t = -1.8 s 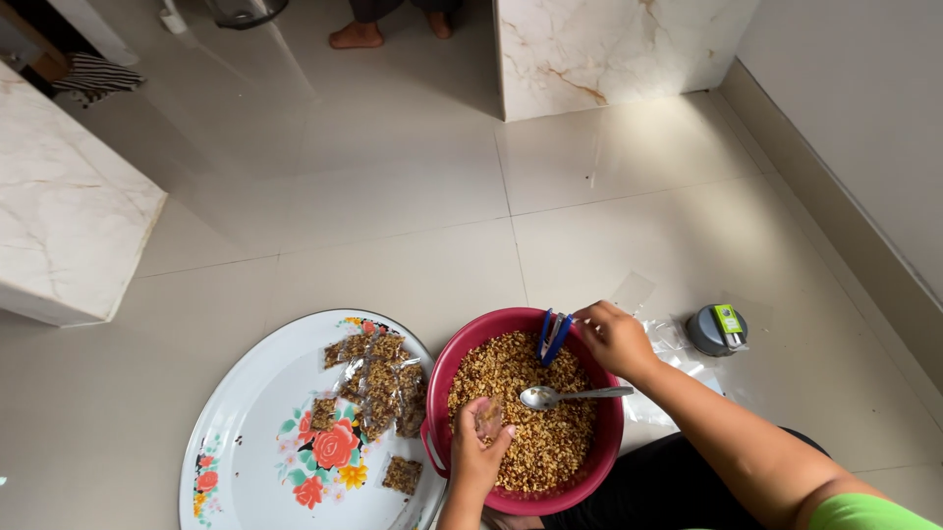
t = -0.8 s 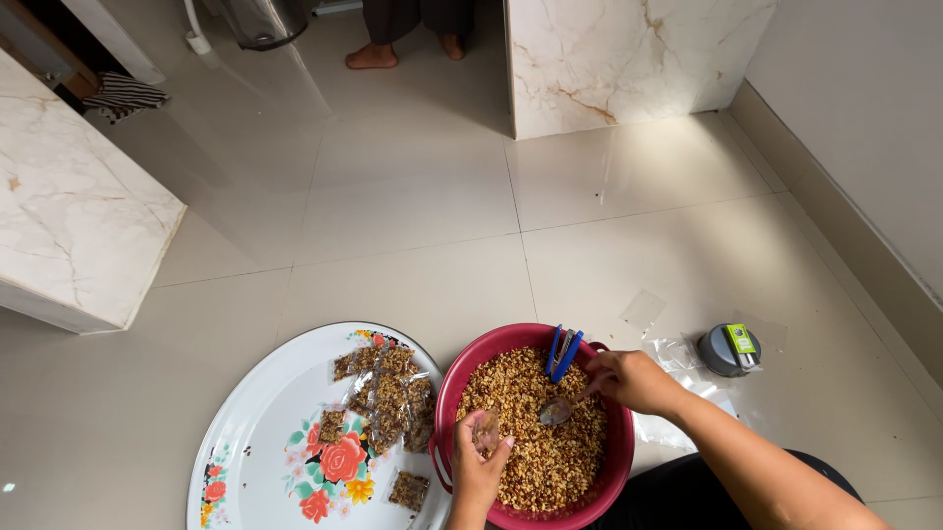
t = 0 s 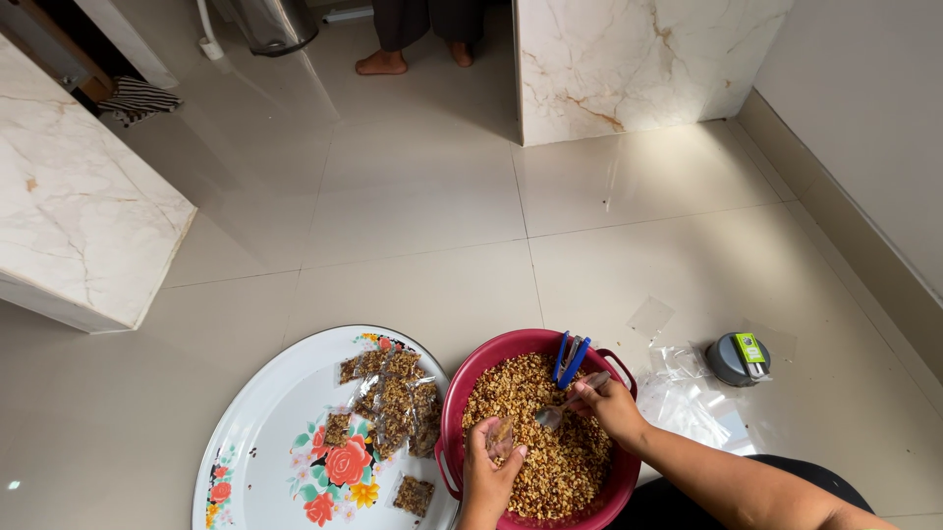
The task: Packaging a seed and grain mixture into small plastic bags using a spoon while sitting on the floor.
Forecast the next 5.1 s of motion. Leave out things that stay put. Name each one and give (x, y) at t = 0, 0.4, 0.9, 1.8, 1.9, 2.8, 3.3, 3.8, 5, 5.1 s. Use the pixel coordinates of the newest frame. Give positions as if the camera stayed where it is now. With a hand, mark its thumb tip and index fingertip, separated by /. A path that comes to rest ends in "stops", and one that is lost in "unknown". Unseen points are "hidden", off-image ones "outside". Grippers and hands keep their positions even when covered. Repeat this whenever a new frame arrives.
metal spoon: (569, 402) (573, 408) (579, 396) (576, 396) (576, 395) (563, 414) (576, 376) (568, 391) (577, 363) (574, 366)
small clear plastic bag: (500, 439) (501, 438) (502, 441) (524, 446) (524, 445) (525, 446) (491, 428) (504, 426) (532, 440) (533, 441)
left hand: (524, 448)/(499, 420) (526, 448)/(501, 420) (527, 450)/(501, 420) (544, 459)/(515, 420) (544, 458)/(516, 420) (546, 458)/(516, 419) (517, 440)/(498, 414) (522, 448)/(510, 422) (544, 468)/(527, 422) (544, 468)/(527, 423)
right hand: (579, 382)/(574, 388) (579, 385)/(575, 395) (591, 368)/(584, 375) (592, 375)/(584, 385) (591, 377)/(583, 387) (576, 412)/(569, 409) (594, 364)/(583, 368) (584, 373)/(577, 381) (590, 333)/(591, 340) (584, 337)/(585, 343)

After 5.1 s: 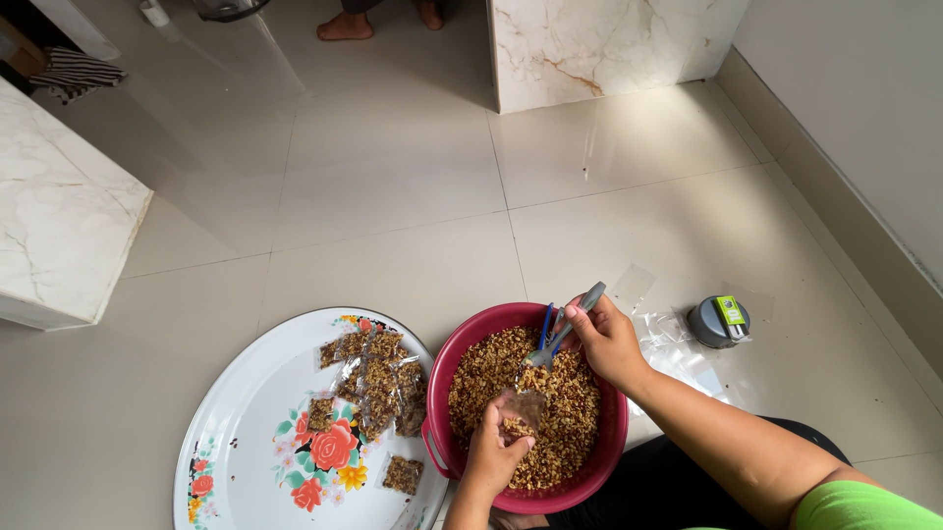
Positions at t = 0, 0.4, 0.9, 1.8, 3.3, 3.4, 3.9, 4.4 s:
metal spoon: (558, 339) (557, 336) (540, 363) (561, 348) (560, 367) (563, 359) (577, 334) (566, 346)
left hand: (532, 440)/(513, 397) (534, 439)/(517, 402) (534, 434)/(516, 400) (520, 420)/(516, 404) (521, 431)/(508, 402) (523, 432)/(511, 402) (532, 442)/(523, 408) (535, 443)/(529, 410)
right hand: (568, 308)/(569, 314) (564, 312)/(565, 318) (546, 355)/(541, 353) (580, 338)/(568, 340) (563, 343)/(562, 350) (571, 330)/(570, 338) (595, 303)/(594, 310) (579, 323)/(575, 329)

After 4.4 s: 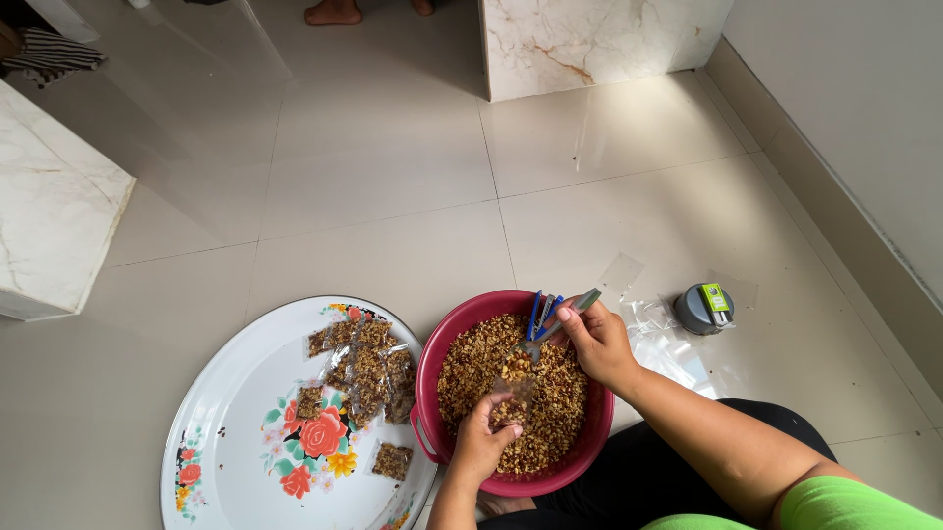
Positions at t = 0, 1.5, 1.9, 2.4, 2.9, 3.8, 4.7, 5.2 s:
metal spoon: (548, 333) (572, 377) (569, 386) stops
small clear plastic bag: (508, 403) (475, 394) (510, 402) (520, 411) (519, 407) (524, 420) (520, 412) (519, 408)
left hand: (519, 430)/(514, 398) (494, 400)/(490, 380) (517, 414)/(512, 395) (519, 415)/(521, 412) (517, 415)/(519, 410) (517, 412)/(516, 410) (537, 426)/(529, 400) (532, 428)/(526, 395)
right hand: (562, 311)/(559, 317) (612, 352)/(612, 352) (516, 407)/(513, 390) (524, 410)/(527, 410) (522, 420)/(516, 410) (521, 446)/(516, 428) (526, 403)/(520, 405) (528, 400)/(523, 403)

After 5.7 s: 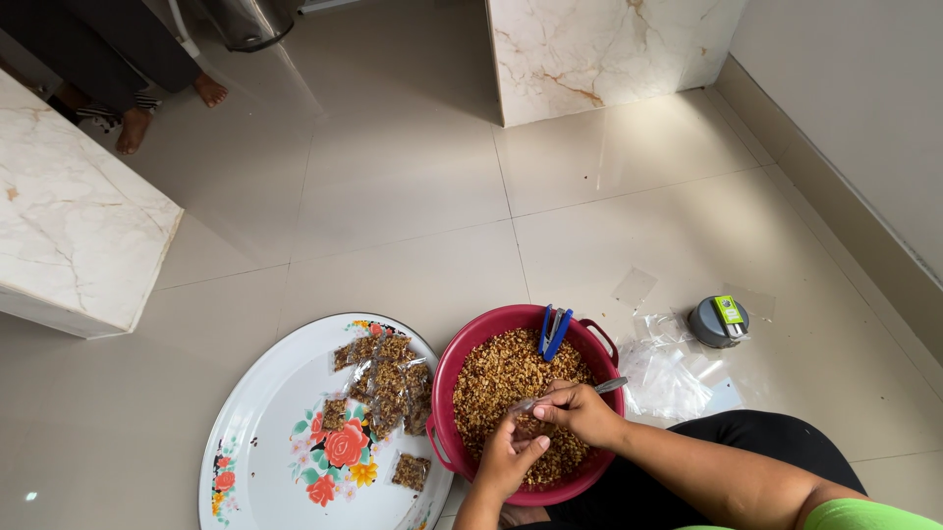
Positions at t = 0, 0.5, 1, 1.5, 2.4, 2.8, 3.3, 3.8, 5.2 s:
left hand: (544, 436)/(537, 406) (527, 423)/(529, 421) (525, 422)/(527, 419) (529, 425)/(530, 418) (535, 428)/(534, 423) (532, 429)/(533, 422) (532, 427)/(532, 421) (536, 432)/(536, 426) (544, 436)/(539, 412)
right hand: (536, 414)/(528, 412) (533, 423)/(535, 419) (533, 427)/(534, 423) (533, 432)/(533, 425) (535, 452)/(530, 434) (535, 451)/(542, 455) (535, 454)/(541, 450) (534, 455)/(537, 444) (536, 415)/(528, 418)

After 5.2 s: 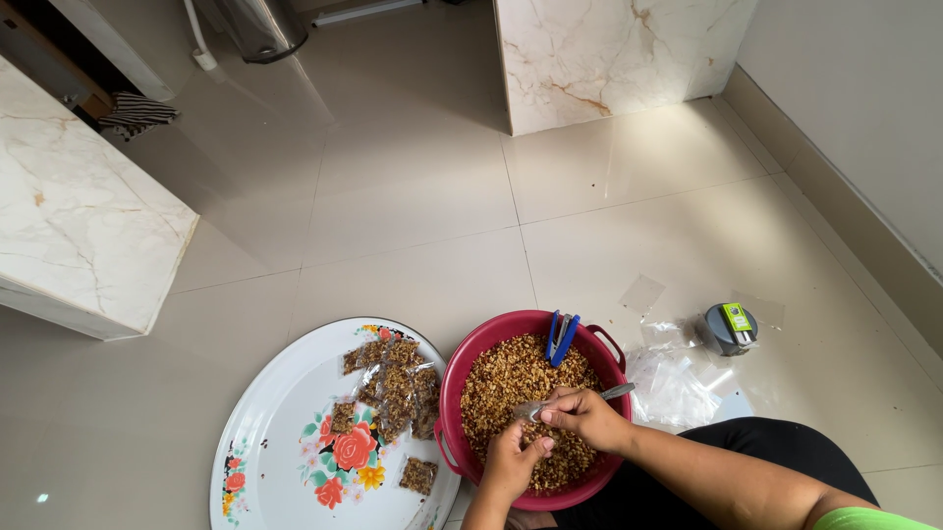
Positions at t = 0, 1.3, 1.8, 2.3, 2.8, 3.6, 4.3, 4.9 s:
left hand: (551, 439)/(546, 416) (538, 428)/(539, 419) stops
right hand: (543, 418)/(535, 422) (543, 420)/(545, 420) (542, 421)/(544, 421) (542, 423)/(544, 423) (542, 426)/(545, 427) (540, 428)/(540, 427) (542, 452)/(531, 430) (542, 459)/(532, 437)

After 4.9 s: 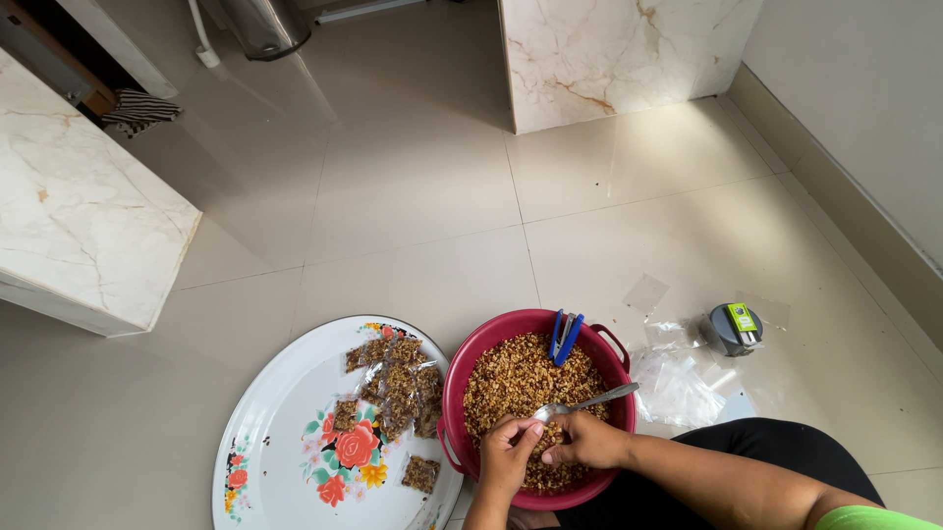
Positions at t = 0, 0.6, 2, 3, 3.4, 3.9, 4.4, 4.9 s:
right hand: (543, 460)/(534, 438) (543, 453)/(542, 448) (540, 456)/(530, 440) (544, 431)/(546, 437) (546, 444)/(542, 437) (547, 456)/(538, 447) (549, 428)/(551, 432) (547, 446)/(545, 447)

